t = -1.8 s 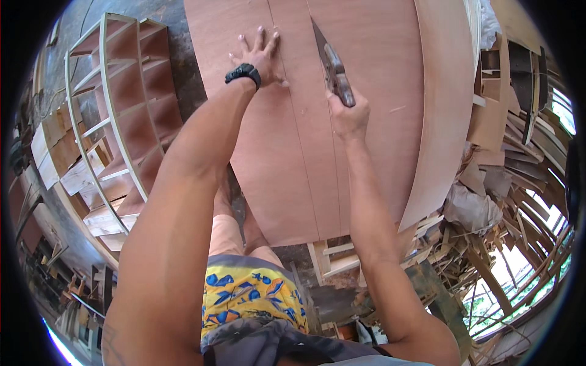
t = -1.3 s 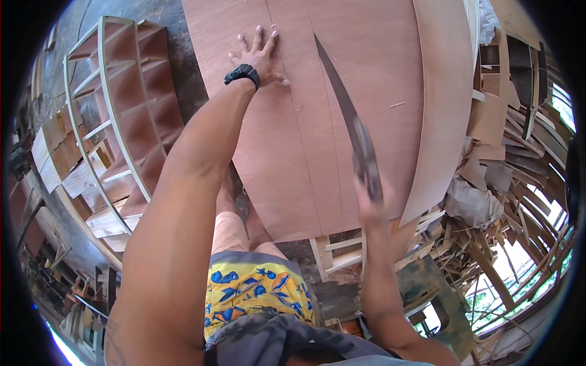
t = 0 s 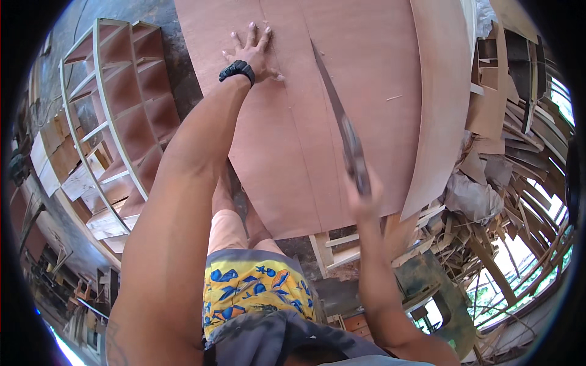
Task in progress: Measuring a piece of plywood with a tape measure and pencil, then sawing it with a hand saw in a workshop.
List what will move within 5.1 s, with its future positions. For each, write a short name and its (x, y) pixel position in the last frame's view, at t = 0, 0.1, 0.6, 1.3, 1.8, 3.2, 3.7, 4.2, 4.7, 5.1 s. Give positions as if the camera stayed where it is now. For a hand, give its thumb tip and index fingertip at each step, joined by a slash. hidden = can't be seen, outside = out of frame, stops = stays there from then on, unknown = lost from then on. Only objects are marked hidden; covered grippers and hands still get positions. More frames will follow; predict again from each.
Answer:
hand saw with wooden handle: (341, 112) (329, 64) (342, 132) (351, 179) (339, 205) (268, 226) (274, 233) (259, 206) (250, 148) (254, 165)
large pencil-marked plywood sheet: (309, 96) (309, 96) (309, 96) (309, 96) (301, 111) (248, 128) (249, 133) (246, 129) (254, 135) (253, 135)
right hand: (351, 185)/(358, 175) (335, 118)/(342, 121) (349, 200)/(354, 189) (355, 270)/(364, 249) (345, 277)/(352, 260) (286, 304)/(301, 286) (288, 312)/(299, 295) (271, 271)/(279, 261) (262, 199)/(270, 196) (269, 217)/(275, 212)

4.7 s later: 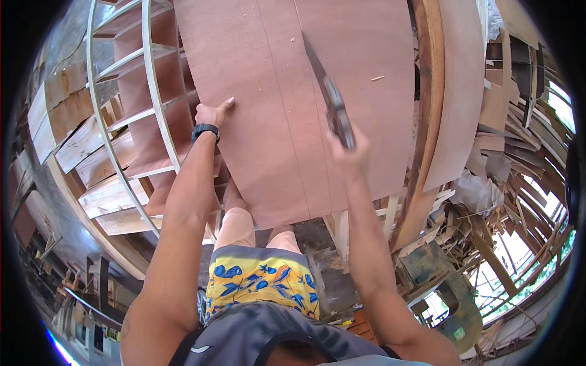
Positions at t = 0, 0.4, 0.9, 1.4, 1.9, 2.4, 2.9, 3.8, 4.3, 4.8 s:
hand saw with wooden handle: (326, 84) (327, 103) (345, 158) (340, 154) (324, 82) (325, 93) (342, 161) (330, 89) (338, 154) (343, 170)
right hand: (333, 138)/(339, 137) (339, 159)/(344, 155) (353, 237)/(363, 214) (350, 230)/(359, 210) (327, 126)/(332, 127) (331, 132)/(335, 132) (349, 229)/(357, 212) (332, 129)/(335, 127) (347, 219)/(353, 207) (349, 239)/(357, 223)

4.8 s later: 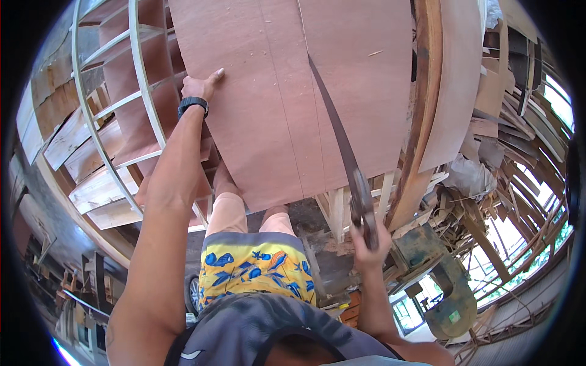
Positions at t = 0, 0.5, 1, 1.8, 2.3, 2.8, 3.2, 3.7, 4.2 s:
hand saw with wooden handle: (345, 148) (327, 78) (329, 100) (327, 89) (323, 83) (349, 172) (330, 108) (335, 94) (345, 159)
large pencil-marked plywood sheet: (301, 67) (304, 67) (305, 66) (307, 69) (303, 66) (301, 65) (303, 66) (315, 65) (301, 61)
right hand: (352, 220)/(359, 204) (328, 119)/(333, 117) (333, 142)/(337, 134) (328, 126)/(333, 121) (325, 119)/(332, 114) (355, 243)/(365, 228) (333, 154)/(339, 151) (335, 131)/(338, 131) (350, 219)/(356, 207)

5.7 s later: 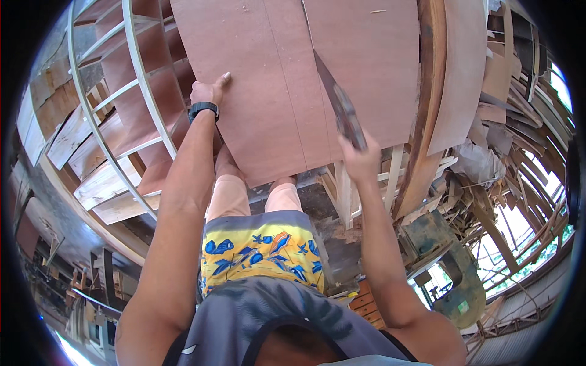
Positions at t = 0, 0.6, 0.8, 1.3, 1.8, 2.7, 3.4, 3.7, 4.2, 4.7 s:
hand saw with wooden handle: (334, 93) (333, 106) (328, 79) (331, 101) (355, 159) (344, 136) (345, 141) (340, 118) (355, 176) (343, 129)
left hand: (228, 74)/(205, 87) (225, 74)/(201, 87) (229, 71)/(205, 85) (223, 71)/(200, 84) (227, 78)/(196, 86) (235, 104)/(211, 112) (238, 100)/(209, 106) stops
right hand: (343, 139)/(347, 134) (343, 153)/(348, 147) (333, 115)/(336, 112) (338, 142)/(343, 136) (365, 230)/(370, 219) (355, 200)/(363, 183) (353, 199)/(360, 187) (344, 158)/(348, 148) (363, 241)/(370, 228) (345, 173)/(351, 160)

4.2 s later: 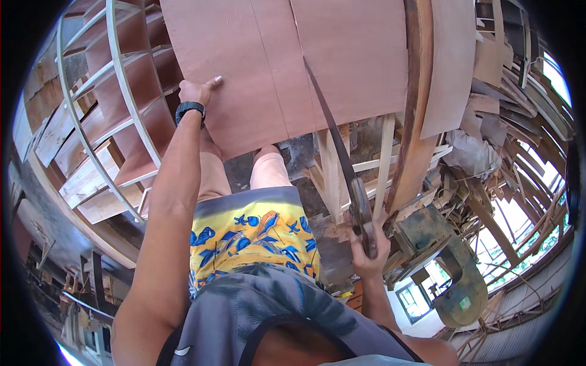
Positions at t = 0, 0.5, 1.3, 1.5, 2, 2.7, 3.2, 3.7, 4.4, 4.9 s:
hand saw with wooden handle: (342, 154) (327, 101) (338, 154) (346, 164) (324, 94) (321, 80) (320, 78) (321, 77) (281, 68) (263, 71)
large pencil-marked plywood sheet: (289, 26) (291, 25) (288, 25) (289, 30) (297, 32) (284, 3) (284, 1) (280, 2) outside outside
left hand: (221, 80)/(189, 86) (221, 78)/(189, 86) (220, 75)/(188, 86) (220, 75)/(188, 86) (215, 69)/(192, 76) (236, 95)/(209, 95) (243, 117)/(208, 119) (206, 95)/(214, 114) (152, 87)/(166, 106) (134, 83)/(148, 91)
right hand: (353, 230)/(361, 215) (330, 150)/(337, 137) (347, 207)/(353, 191) (355, 234)/(363, 215) (325, 127)/(333, 114) (320, 117)/(327, 116) (324, 113)/(328, 113) (326, 114)/(329, 113) (286, 111)/(291, 112) (262, 116)/(266, 113)

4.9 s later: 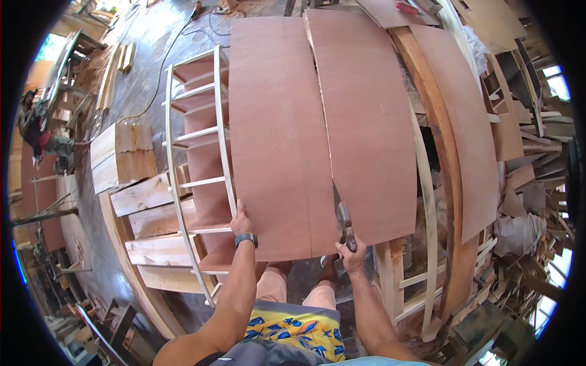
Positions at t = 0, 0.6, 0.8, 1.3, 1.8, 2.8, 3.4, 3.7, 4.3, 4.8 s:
hand saw with wooden handle: (341, 210) (348, 224) (349, 219) (373, 214) (379, 210) (386, 235) (388, 243) (395, 281) (398, 292) (393, 272)
large pencil-marked plywood sheet: (320, 126) (327, 134) (332, 142) (345, 160) (360, 196) stops
left hand: (238, 200)/(245, 208) (242, 214)/(252, 220) (246, 211)/(256, 219) (305, 233)/(292, 230) (355, 260)/(346, 231) (368, 242)/(370, 226) (367, 239)/(370, 224) unknown
right hand: (340, 244)/(342, 242) (346, 258)/(349, 248) (347, 253)/(349, 246) (376, 244)/(378, 241) (381, 240)/(384, 233) (389, 269)/(394, 260) (392, 276)/(396, 269) (397, 325)/(405, 312) (401, 340)/(408, 327) (398, 311)/(404, 299)

